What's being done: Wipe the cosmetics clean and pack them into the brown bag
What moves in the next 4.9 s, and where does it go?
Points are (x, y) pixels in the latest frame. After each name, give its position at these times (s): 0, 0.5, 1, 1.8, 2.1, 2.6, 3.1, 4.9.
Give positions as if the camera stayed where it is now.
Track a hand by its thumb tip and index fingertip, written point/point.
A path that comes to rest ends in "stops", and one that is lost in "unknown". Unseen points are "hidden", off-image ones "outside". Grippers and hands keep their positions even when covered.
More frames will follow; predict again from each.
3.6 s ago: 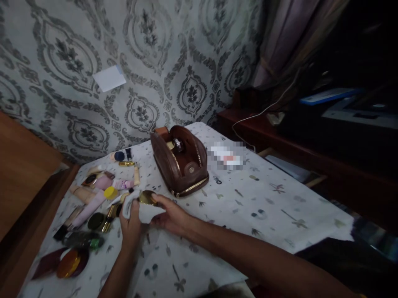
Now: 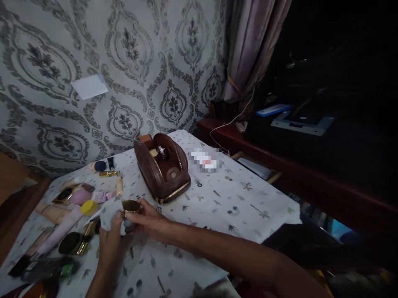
frosted cream jar with gold lid: (130, 214) (125, 215) (127, 212) (129, 207) (125, 207) (123, 207) (124, 209) (131, 204)
white cleaning wipe: hidden (114, 206) (114, 213) (117, 211) (118, 208) (114, 215) (114, 213) (123, 224)
right hand: (127, 213)/(130, 209) (129, 205)/(127, 208) (130, 207)/(130, 204) (135, 196)/(127, 213) (132, 200)/(131, 210) (133, 203)/(130, 202) (133, 204)/(124, 212) (123, 222)/(129, 192)

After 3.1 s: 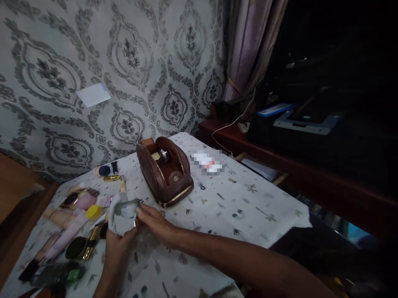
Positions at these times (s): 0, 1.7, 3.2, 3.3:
frosted cream jar with gold lid: (128, 214) (135, 208) (132, 217) (135, 218)
white cleaning wipe: (118, 217) (127, 228) (117, 227) hidden
left hand: (136, 221)/(133, 213) (122, 214)/(139, 216) (118, 214)/(114, 213) unknown
right hand: (136, 208)/(128, 216) (128, 227)/(133, 196) (129, 232)/(129, 204) (131, 235)/(130, 202)

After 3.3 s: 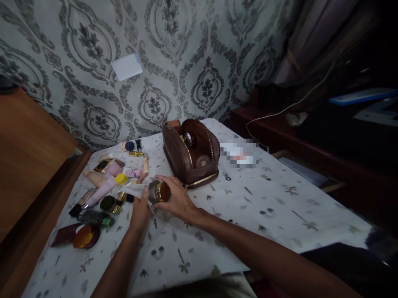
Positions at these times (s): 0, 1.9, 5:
frosted cream jar with gold lid: (159, 192) (157, 190) (187, 146)
right hand: (155, 205)/(155, 177) (153, 205)/(155, 175) (212, 125)/(205, 128)

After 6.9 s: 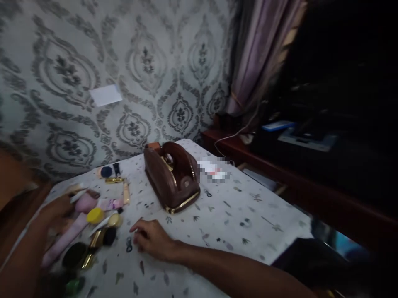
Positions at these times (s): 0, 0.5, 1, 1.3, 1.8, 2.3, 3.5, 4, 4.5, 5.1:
white cleaning wipe: (81, 200) (99, 209) (120, 219) (140, 227) (112, 230) (133, 223) (136, 233) (125, 226) (115, 220) (112, 224)
square gold compact with black center: hidden hidden (115, 201) (137, 207) (135, 220) (141, 213) (141, 231) (138, 220) (133, 220) (135, 218)
right hand: (138, 238)/(127, 235) (140, 235)/(130, 233) (146, 200)/(132, 208) (151, 199)/(135, 209) (149, 202)/(128, 217) (154, 200)/(135, 209) (136, 217)/(129, 226) (146, 206)/(131, 214) (133, 225)/(131, 219) (137, 219)/(139, 216)

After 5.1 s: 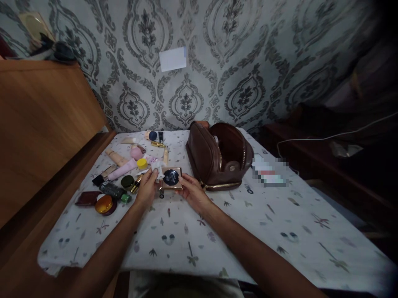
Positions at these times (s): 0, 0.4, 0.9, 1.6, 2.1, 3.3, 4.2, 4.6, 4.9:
white cleaning wipe: (157, 172) (161, 171) (160, 173) (162, 170) (169, 173) (164, 174) (160, 176) (165, 177) (174, 187)
square gold compact with black center: (171, 177) (176, 172) (178, 174) (176, 176) (181, 173) (176, 170) (174, 170) (178, 168) (186, 172)
left hand: (158, 169)/(161, 167) (163, 172)/(166, 166) (164, 173)/(165, 166) (165, 172)/(165, 170) (173, 181)/(176, 171) (170, 179)/(171, 171) (162, 178)/(166, 167) (162, 182)/(173, 173) (165, 191)/(183, 185)
right hand: (178, 177)/(177, 176) (181, 174)/(185, 171) (184, 175)/(185, 174) (177, 179)/(180, 170) (178, 176)/(184, 170) (178, 177)/(181, 167) (178, 177)/(179, 171) (180, 175)/(181, 172) (183, 174)/(178, 173)

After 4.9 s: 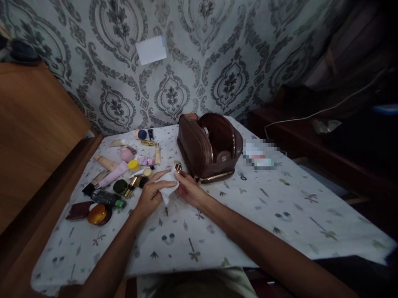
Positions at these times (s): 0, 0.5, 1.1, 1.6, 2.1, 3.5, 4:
white cleaning wipe: (167, 186) (167, 183) (160, 180) (171, 177) (165, 173) (154, 176) (167, 178)
square gold compact with black center: (178, 169) (176, 179) (172, 176) (177, 171) (180, 171) (166, 175) (168, 168)
left hand: (160, 192)/(177, 183) (164, 191)/(172, 169) (158, 185)/(165, 165) (171, 189)/(177, 171) (166, 183)/(170, 168) (156, 176)/(159, 164) (167, 186)/(178, 175)
right hand: (175, 172)/(170, 171) (174, 175)/(167, 170) (176, 170)/(167, 173) (177, 165)/(172, 169) (183, 163)/(172, 167) (173, 170)/(165, 179) (176, 168)/(172, 173)

